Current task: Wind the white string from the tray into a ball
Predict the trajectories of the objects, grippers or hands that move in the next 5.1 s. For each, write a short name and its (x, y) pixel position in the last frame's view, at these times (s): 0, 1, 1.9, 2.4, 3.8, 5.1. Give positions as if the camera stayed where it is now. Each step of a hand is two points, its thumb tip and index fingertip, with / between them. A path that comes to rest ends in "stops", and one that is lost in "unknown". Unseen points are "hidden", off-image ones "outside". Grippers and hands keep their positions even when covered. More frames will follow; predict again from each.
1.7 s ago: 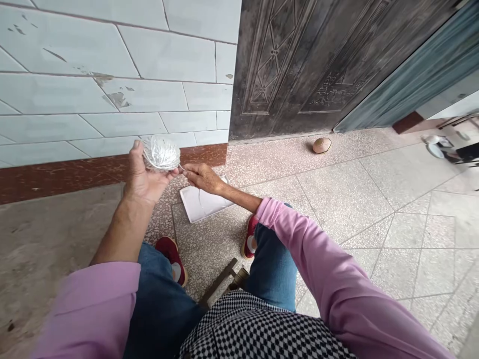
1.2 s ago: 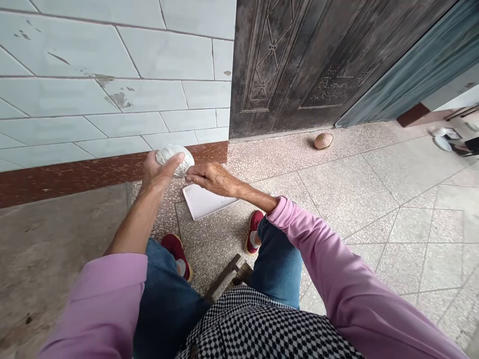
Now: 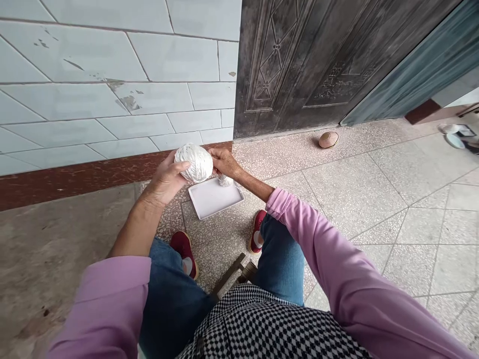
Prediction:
large ball of white string: (194, 163) (182, 158) (203, 184) (203, 176) hidden hidden
left hand: (194, 162)/(193, 149) (197, 170)/(173, 148) (202, 190)/(205, 178) (205, 191)/(205, 162) unknown
right hand: (201, 157)/(206, 163) (194, 181)/(198, 187) (204, 154)/(214, 161) (196, 149)/(210, 158) (200, 159)/(214, 165) (191, 155)/(206, 162)

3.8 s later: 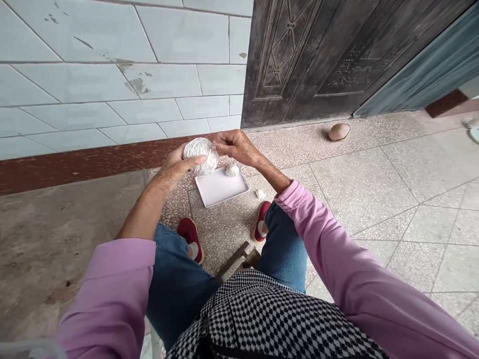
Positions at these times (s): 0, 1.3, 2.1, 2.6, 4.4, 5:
large ball of white string: hidden hidden (199, 157) (175, 141) (191, 152) (205, 164)
right hand: (206, 145)/(220, 151) (198, 140)/(212, 148) (198, 132)/(211, 140) (192, 167)/(199, 173) (196, 150)/(204, 157) (205, 142)/(215, 146)

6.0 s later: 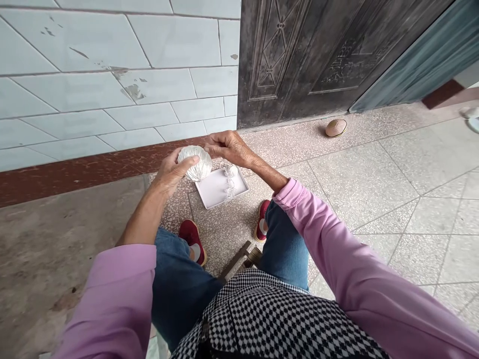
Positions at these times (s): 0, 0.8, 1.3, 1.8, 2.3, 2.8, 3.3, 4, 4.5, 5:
large ball of white string: (184, 153) (201, 164) (181, 149) (192, 159) (203, 168) (170, 146) (189, 159) (198, 163) (172, 145) (196, 162)
right hand: (200, 147)/(214, 153) (198, 138)/(214, 145) (198, 155)/(205, 161) (191, 157)/(212, 158) (192, 140)/(215, 143) (193, 159)/(203, 166) (188, 153)/(206, 158) (207, 133)/(219, 139) (194, 166)/(202, 173) (192, 151)/(218, 154)

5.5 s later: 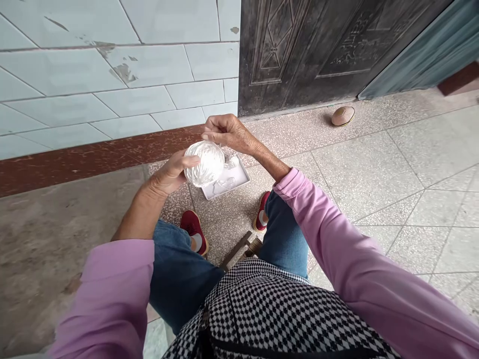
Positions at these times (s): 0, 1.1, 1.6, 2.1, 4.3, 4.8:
large ball of white string: (204, 164) hidden hidden (45, 182) (194, 152) (175, 139)
right hand: (190, 130)/(214, 137) (247, 154)/(244, 158) (301, 123)/(300, 122) (279, 140)/(270, 141) (185, 130)/(202, 140) (190, 143)/(193, 153)

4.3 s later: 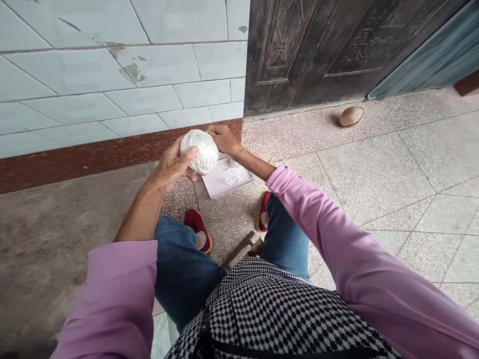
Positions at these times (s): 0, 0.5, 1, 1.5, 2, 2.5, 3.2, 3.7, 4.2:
large ball of white string: (199, 152) (181, 139) (190, 145) (199, 152) (171, 135) (180, 144) (199, 148) (171, 138) (181, 149)
left hand: (201, 150)/(197, 140) (178, 125)/(178, 127) unknown
right hand: (191, 129)/(207, 140) (195, 142)/(198, 152) (190, 129)/(199, 142) (189, 116)/(215, 125) (191, 151)/(198, 159) (195, 137)/(201, 149) (200, 118)/(214, 131) (187, 163)/(193, 173) (195, 134)/(201, 147)

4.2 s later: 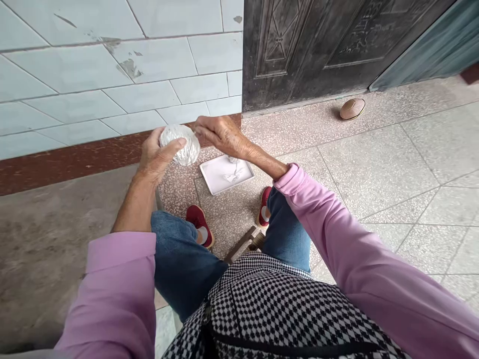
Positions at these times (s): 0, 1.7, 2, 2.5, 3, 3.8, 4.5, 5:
large ball of white string: (180, 145) hidden (198, 150) (176, 133) (177, 132) (178, 131) (175, 135) (164, 134)
right hand: (192, 128)/(199, 142) (197, 124)/(205, 136) (200, 116)/(206, 128) (193, 141)/(193, 151) (185, 148)/(190, 160) (193, 133)/(198, 142) (196, 142)/(188, 140) unknown

